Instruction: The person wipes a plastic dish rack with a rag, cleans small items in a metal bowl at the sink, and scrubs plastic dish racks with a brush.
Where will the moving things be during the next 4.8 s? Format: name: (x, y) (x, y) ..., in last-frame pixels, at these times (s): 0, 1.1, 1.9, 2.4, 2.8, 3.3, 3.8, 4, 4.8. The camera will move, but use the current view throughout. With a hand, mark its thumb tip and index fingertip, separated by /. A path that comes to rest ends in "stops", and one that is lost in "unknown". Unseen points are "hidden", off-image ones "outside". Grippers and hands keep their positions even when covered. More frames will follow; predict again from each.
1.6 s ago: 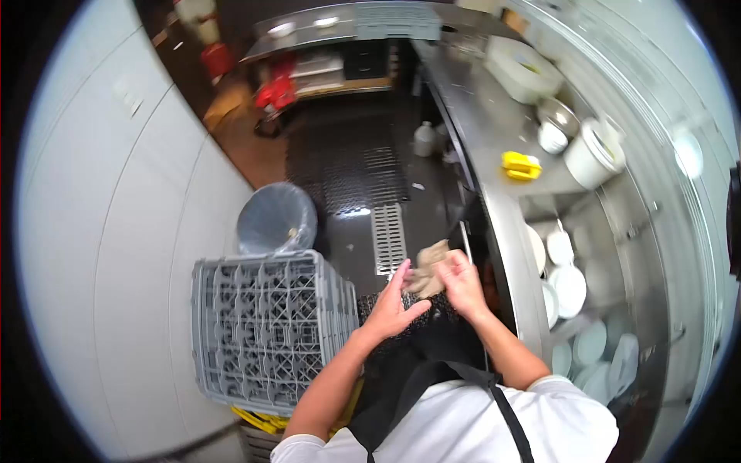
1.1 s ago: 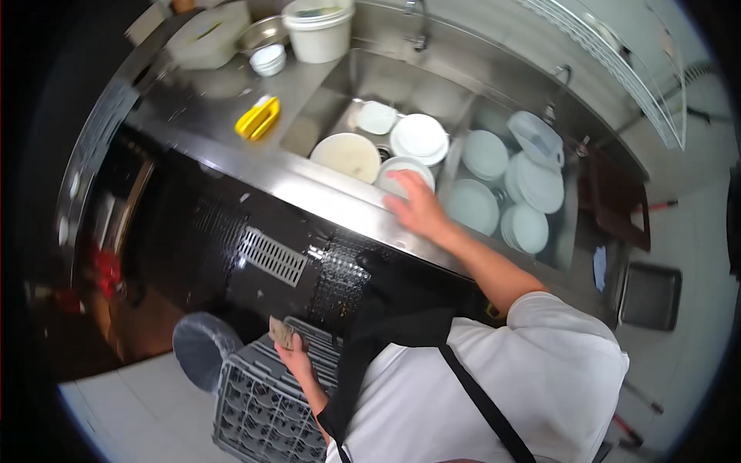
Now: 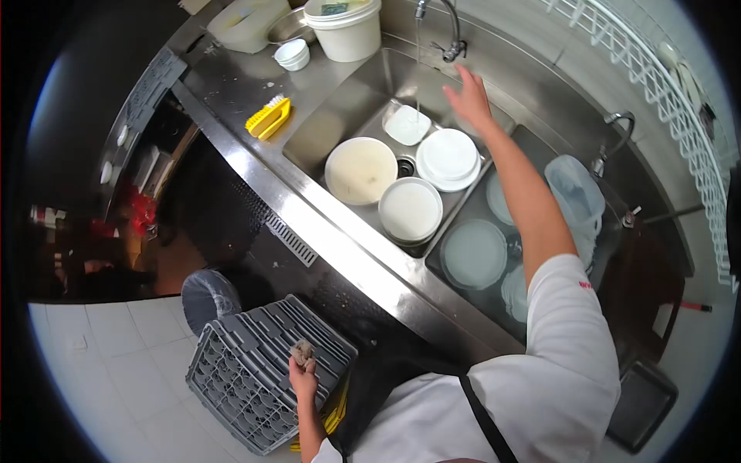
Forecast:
beige rag: (302, 352) (315, 340) (324, 343) (331, 338) (265, 204) (227, 111) stops
translucent plastic container: (574, 191) (576, 191) (533, 172) (501, 187) (514, 218) (500, 250) (453, 209) (325, 230) (184, 379)
left hand: (313, 362)/(302, 351) (319, 359)/(307, 350) (333, 358)/(324, 348) (339, 349)/(333, 342) (243, 228)/(250, 218) (283, 265)/(275, 257) (279, 319)/(283, 310) (243, 316)/(246, 305) (179, 387)/(181, 387)
right hand: (446, 86)/(458, 65) (584, 217)/(595, 219) (543, 208)/(564, 200) (510, 212)/(519, 198) (508, 257)/(523, 249) (526, 261)/(522, 260) (501, 249)/(493, 244) (361, 260)/(360, 253) (169, 388)/(178, 382)

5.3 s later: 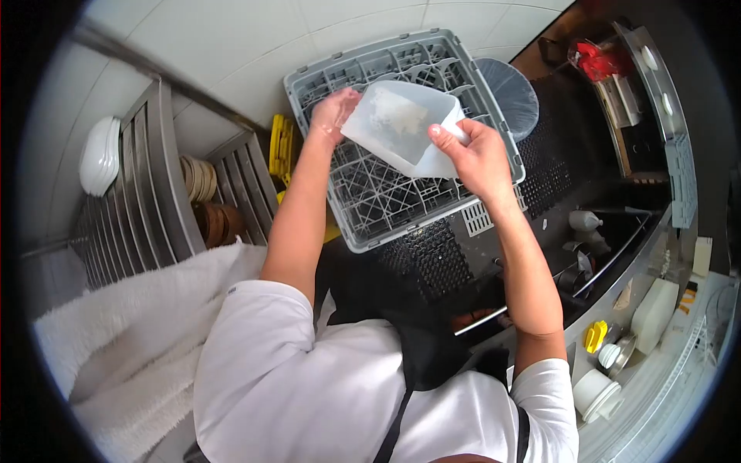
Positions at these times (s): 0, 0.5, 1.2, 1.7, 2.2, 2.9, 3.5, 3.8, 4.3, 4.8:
translucent plastic container: (404, 127) (491, 168) (546, 419) (467, 450) (418, 449) (450, 431) hidden hidden hidden hidden
gray dish rack with small compartments: (399, 150) (399, 150) (399, 150) (399, 150) (399, 150) (411, 139) (412, 137) (410, 134) (441, 138) (595, 172)
left hand: (350, 92)/(355, 94) (422, 129)/(424, 126) (454, 96)/(448, 110) (511, 190)/(522, 140) (488, 155)/(466, 110) (401, 150)/(379, 121) (404, 150)/(382, 144) (407, 142)/(399, 152) (430, 147)/(419, 149) (598, 180)/(589, 176)
right hand: (429, 130)/(443, 143) (487, 219)/(516, 201) (549, 452)/(533, 448) outside (434, 448)/(436, 457) (469, 432)/(468, 441) (512, 409)/(518, 417) (527, 392)/(528, 395) (590, 327)/(591, 330) (632, 291)/(641, 285)

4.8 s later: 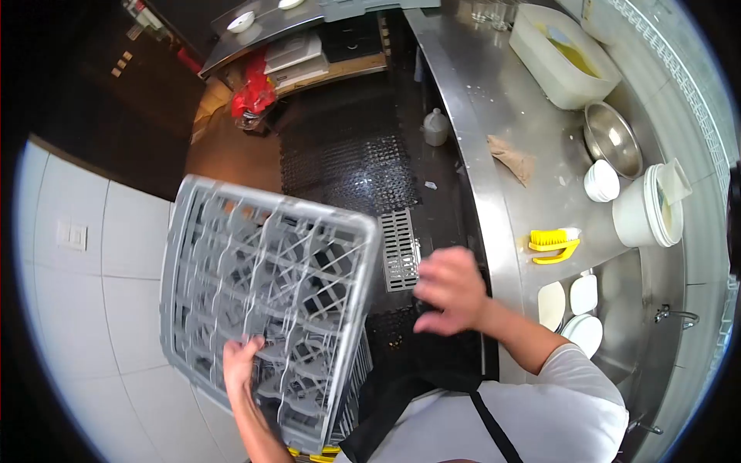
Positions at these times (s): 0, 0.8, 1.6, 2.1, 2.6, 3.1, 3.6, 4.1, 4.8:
gray dish rack with small compartments: (269, 303) (496, 119) (479, 115) stops
gray dish rack with large compartments: (353, 376) (353, 376) (353, 376) (294, 374) (298, 363) (302, 365) (306, 365) (299, 376) (366, 340)
left hand: (259, 340)/(259, 344) (501, 113)/(484, 117) (262, 353)/(248, 353) (320, 452)/(313, 460) (325, 435)/(323, 438) (312, 435)/(318, 435) (310, 433)/(311, 434) (296, 437)/(298, 432) (276, 442)/(270, 427)
right hand: (414, 323)/(416, 290) (567, 316)/(571, 312) (500, 292)/(501, 285) (335, 413)/(318, 403) (384, 422)/(371, 408) (461, 416)/(467, 406) (340, 382)/(327, 358) (293, 346)/(295, 338) outside/(480, 462)

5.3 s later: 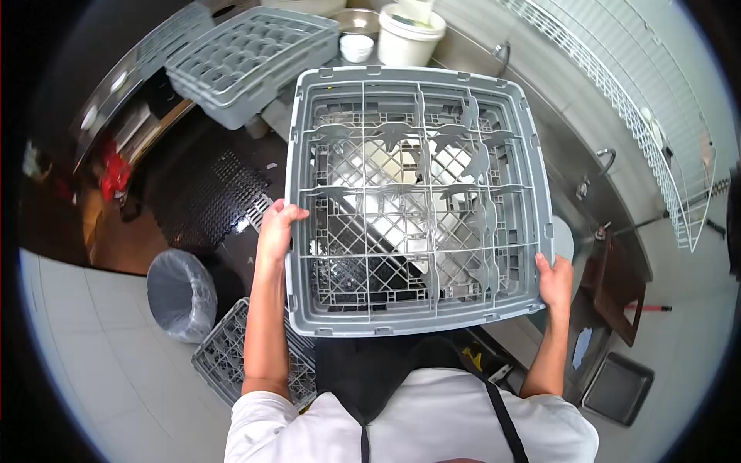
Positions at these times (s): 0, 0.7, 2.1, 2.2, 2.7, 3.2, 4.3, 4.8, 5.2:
gray dish rack with large compartments: (419, 199) (427, 211) (397, 175) (396, 173) (388, 170) (384, 198) (527, 140) (398, 192) (421, 215)
left hand: (301, 211)/(301, 206) (281, 179)/(303, 191) (272, 141)/(303, 151) (272, 140)/(304, 151) (252, 146)/(294, 145) (317, 206)/(347, 198) outside (506, 159)/(485, 124) (497, 210)/(493, 191)
right hand: (540, 255)/(542, 266) (582, 273)/(586, 258) (494, 217)/(524, 235) (493, 216)/(524, 234) (501, 212)/(525, 235) (512, 201)/(538, 240) (602, 275)/(579, 287) (411, 317)/(406, 325) (397, 340)/(372, 349)

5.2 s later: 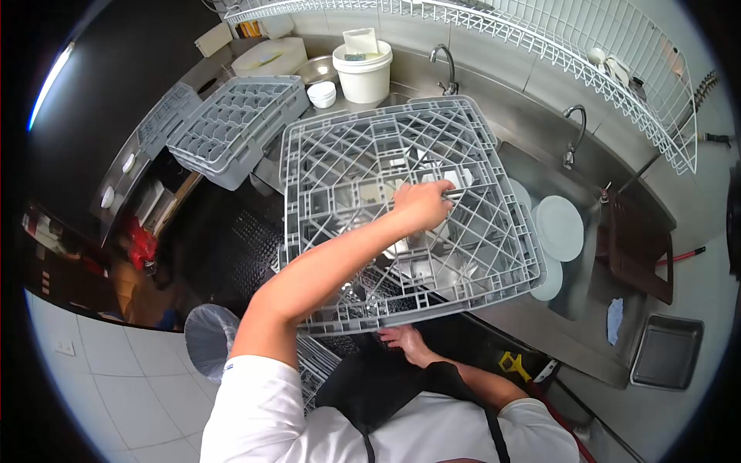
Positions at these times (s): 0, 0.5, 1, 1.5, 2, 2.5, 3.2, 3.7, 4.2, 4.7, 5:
gray dish rack with large compartments: (408, 211) (417, 202) (400, 167) (407, 164) (386, 146) (386, 146) (412, 153) (416, 161) stops
yellow scrub brush: (298, 142) (298, 142) (298, 142) (305, 141) (295, 118) (402, 95) (438, 115) (447, 119) stops
left hand: (449, 205)/(448, 187) (460, 193)/(466, 181) (436, 153)/(446, 138) (309, 144)/(302, 125) (299, 116)/(300, 120) (327, 125)/(321, 94) (330, 125)/(331, 119) (308, 119)/(314, 113) (279, 193)/(268, 198) (361, 265)/(348, 259) (388, 291)/(375, 285)
right hand: (400, 318)/(382, 326) (561, 278)/(569, 256) (480, 232)/(495, 221) (483, 229)/(501, 221) (435, 142)/(446, 130) (397, 107)/(417, 82) (438, 135)/(447, 97) (494, 134)/(534, 113) (404, 410)/(398, 413) (460, 418)/(451, 419) (466, 427)/(458, 430)

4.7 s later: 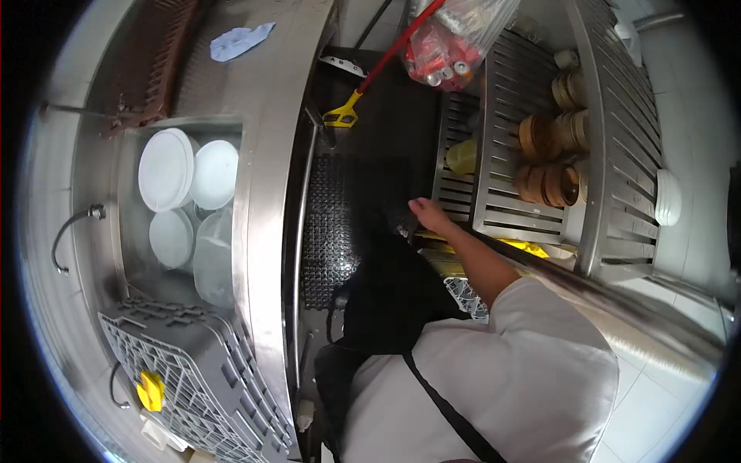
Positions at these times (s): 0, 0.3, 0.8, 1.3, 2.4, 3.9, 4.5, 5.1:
left hand: (299, 373)/(301, 381) (306, 344)/(308, 353) (309, 322)/(311, 330) (330, 300)/(332, 311) (372, 307)/(377, 311) (406, 357)/(412, 350) (393, 386)/(394, 382) (345, 400)/(356, 391)
right hand: (408, 203)/(413, 207) (418, 189)/(424, 191) (426, 198)/(432, 202) (427, 100)/(426, 108) (423, 79)/(413, 93) (189, 459)/(175, 452) (181, 421)/(165, 393) (166, 400)/(164, 387)

